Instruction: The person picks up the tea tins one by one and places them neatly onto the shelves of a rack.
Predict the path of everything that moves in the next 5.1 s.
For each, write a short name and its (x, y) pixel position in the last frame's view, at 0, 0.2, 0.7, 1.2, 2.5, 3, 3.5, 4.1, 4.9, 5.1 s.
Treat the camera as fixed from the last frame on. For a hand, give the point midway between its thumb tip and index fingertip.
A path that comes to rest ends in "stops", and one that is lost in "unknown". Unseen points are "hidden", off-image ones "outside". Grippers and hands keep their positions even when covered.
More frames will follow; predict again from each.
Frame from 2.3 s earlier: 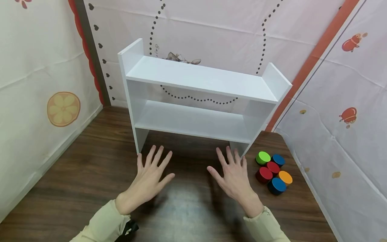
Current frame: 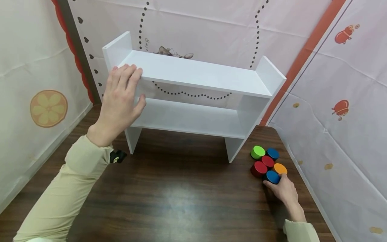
blue round tea tin: (272, 178) (272, 177) (269, 171) (258, 160) (226, 130) (210, 112) (199, 80) (184, 64) (181, 67) (181, 67)
right hand: (271, 181) (271, 179) (268, 172) (258, 160) (225, 131) (209, 114) (198, 82) (181, 65) (178, 66) (185, 65)

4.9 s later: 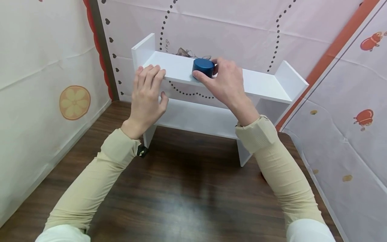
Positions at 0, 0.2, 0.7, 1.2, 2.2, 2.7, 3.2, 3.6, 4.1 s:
red round tea tin: (267, 173) (267, 173) (267, 173) (267, 173) (267, 173) (267, 173) (263, 167) (261, 168) (256, 163)
right hand: (200, 68) (207, 67) (236, 90) (250, 119) (272, 170) (269, 174) (264, 170) (262, 170) (256, 166)

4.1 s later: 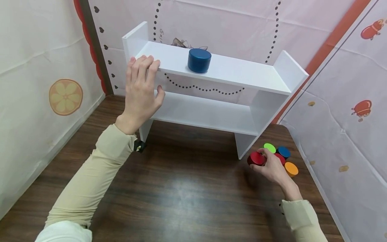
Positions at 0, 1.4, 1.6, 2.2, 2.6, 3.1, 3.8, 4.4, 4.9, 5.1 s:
red round tea tin: (256, 160) (234, 135) (232, 130) (232, 111) (236, 86) (234, 68) (229, 65) stops
right hand: (254, 160) (230, 135) (228, 130) (229, 111) (232, 85) (230, 64) (226, 62) (231, 61) (263, 81) (274, 95)

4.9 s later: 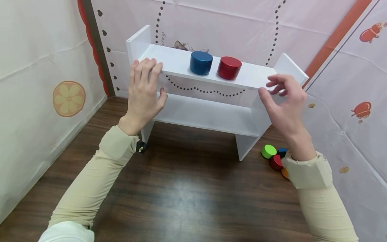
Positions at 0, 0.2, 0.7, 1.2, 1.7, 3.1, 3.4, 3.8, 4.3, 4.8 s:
orange round tea tin: (285, 173) (285, 173) (285, 173) (285, 173) (291, 168) (293, 163) (289, 158) (280, 152) (275, 139) (268, 130)
right hand: (264, 82) (275, 96) (286, 129) (287, 157) (289, 169) (289, 162) (285, 157) (277, 150) (272, 139) (265, 130)

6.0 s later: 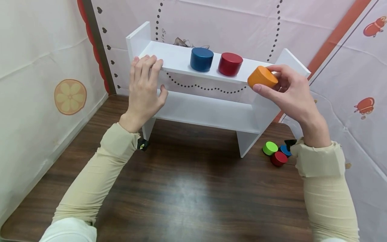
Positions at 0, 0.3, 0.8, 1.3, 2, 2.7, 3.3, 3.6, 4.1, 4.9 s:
orange round tea tin: (262, 79) (263, 69) (260, 68) stops
red round tea tin: (279, 159) (279, 159) (279, 159) (279, 159) (279, 159) (279, 159) (279, 159) (280, 161) (276, 160) (260, 151)
right hand: (260, 79) (260, 67) (256, 64) (268, 62) (288, 126) (279, 165) (278, 162) (279, 163) (274, 160) (258, 152)

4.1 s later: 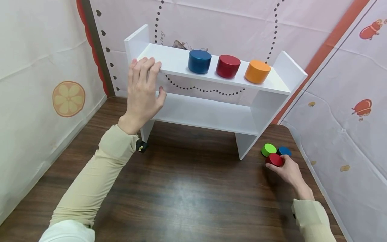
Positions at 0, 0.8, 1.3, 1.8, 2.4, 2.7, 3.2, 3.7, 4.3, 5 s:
red round tea tin: (275, 161) (258, 152) (247, 148) (239, 141) (224, 126) (215, 119) (200, 114) stops
right hand: (273, 162) (256, 154) (244, 151) (237, 144) (221, 129) (210, 121) (195, 115) (193, 115) (205, 115) (263, 137)

